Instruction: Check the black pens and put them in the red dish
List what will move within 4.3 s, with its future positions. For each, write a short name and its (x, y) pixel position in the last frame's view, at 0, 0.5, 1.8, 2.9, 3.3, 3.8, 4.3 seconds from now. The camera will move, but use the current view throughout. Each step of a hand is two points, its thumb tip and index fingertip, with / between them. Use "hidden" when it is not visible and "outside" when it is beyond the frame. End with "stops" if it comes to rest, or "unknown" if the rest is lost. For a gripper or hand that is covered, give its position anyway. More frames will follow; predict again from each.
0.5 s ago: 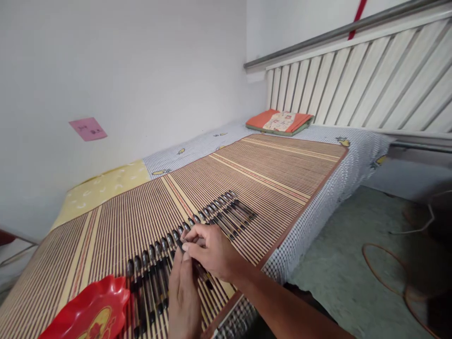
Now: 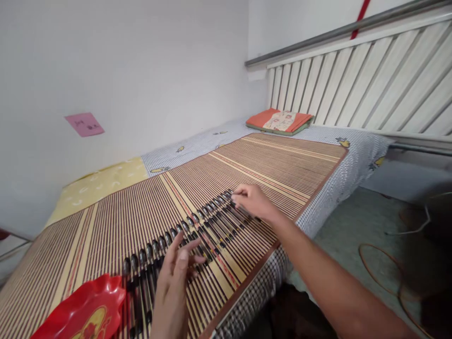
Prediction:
black pen barrel: (229, 218) (246, 203) (250, 205) stops
left hand: (185, 246)/(180, 232) (183, 249)/(183, 239) (184, 251)/(187, 243) stops
right hand: (232, 198)/(230, 200) (239, 194)/(241, 190) (241, 194)/(243, 192) (250, 206)/(253, 207) (251, 202)/(255, 206) (251, 205)/(255, 209) (257, 200)/(259, 204)

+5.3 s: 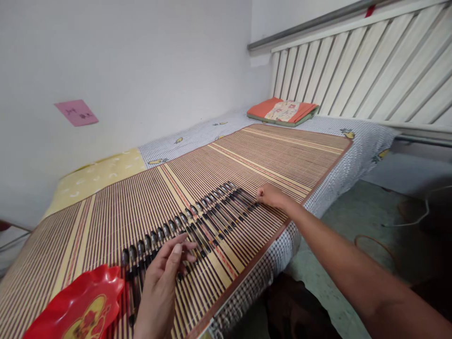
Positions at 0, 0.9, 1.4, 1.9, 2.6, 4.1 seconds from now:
right hand: (253, 199)/(259, 200) (245, 189)/(249, 190) (230, 182)/(232, 179) (231, 182)/(233, 180) (247, 192)/(250, 192) (248, 197)/(251, 196)

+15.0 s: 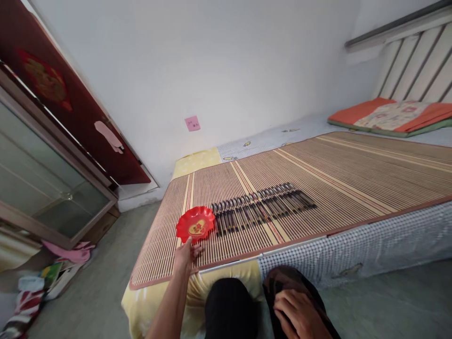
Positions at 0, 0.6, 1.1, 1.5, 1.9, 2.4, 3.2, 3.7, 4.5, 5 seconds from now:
black pen barrel: (217, 226) (217, 226) (217, 226) (217, 226) (217, 226) (217, 226) (215, 225) (212, 235) (205, 248) (231, 274)
thin black pen refill: hidden hidden hidden hidden hidden hidden hidden (213, 237) (207, 249) (234, 267)
left hand: (191, 235)/(194, 239) (187, 231)/(190, 234) (213, 240)/(218, 226) (208, 243)/(212, 231) (215, 238)/(217, 226) (214, 241)/(215, 227) (216, 241)/(218, 233) (206, 248)/(211, 248) (204, 255)/(204, 258) (231, 288)/(230, 300)
right hand: (281, 306)/(276, 312) (283, 308)/(277, 314) (283, 307)/(278, 313) (286, 308)/(280, 315) (285, 308)/(280, 316) (285, 307)/(280, 315) (285, 308)/(280, 315) (285, 308)/(280, 314) (284, 309)/(279, 315) (263, 266)/(257, 267)

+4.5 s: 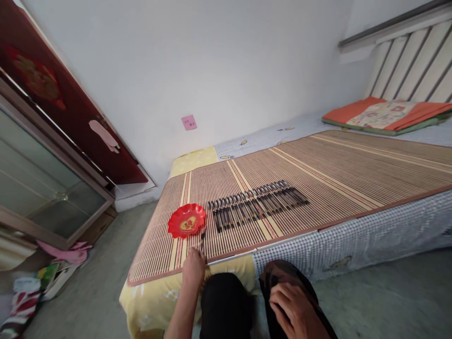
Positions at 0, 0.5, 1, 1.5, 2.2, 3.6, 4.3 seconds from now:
black pen barrel: (201, 245) (225, 268) (240, 279) (249, 286) (250, 298) (251, 286) (255, 286)
thin black pen refill: (203, 246) (229, 262) (249, 274) (261, 279) (282, 247) (252, 273) (254, 275)
left hand: (200, 252)/(200, 255) (225, 282)/(224, 293) (245, 293)/(243, 311) (250, 299)/(254, 317) (242, 300)/(256, 321) (247, 290)/(260, 311) (252, 290)/(263, 303)
right hand: (276, 300)/(271, 306) (256, 260)/(250, 261) (248, 246)/(248, 252) (262, 248)/(261, 253) (297, 226)/(296, 228) (264, 250)/(253, 250) (251, 265)/(246, 274)

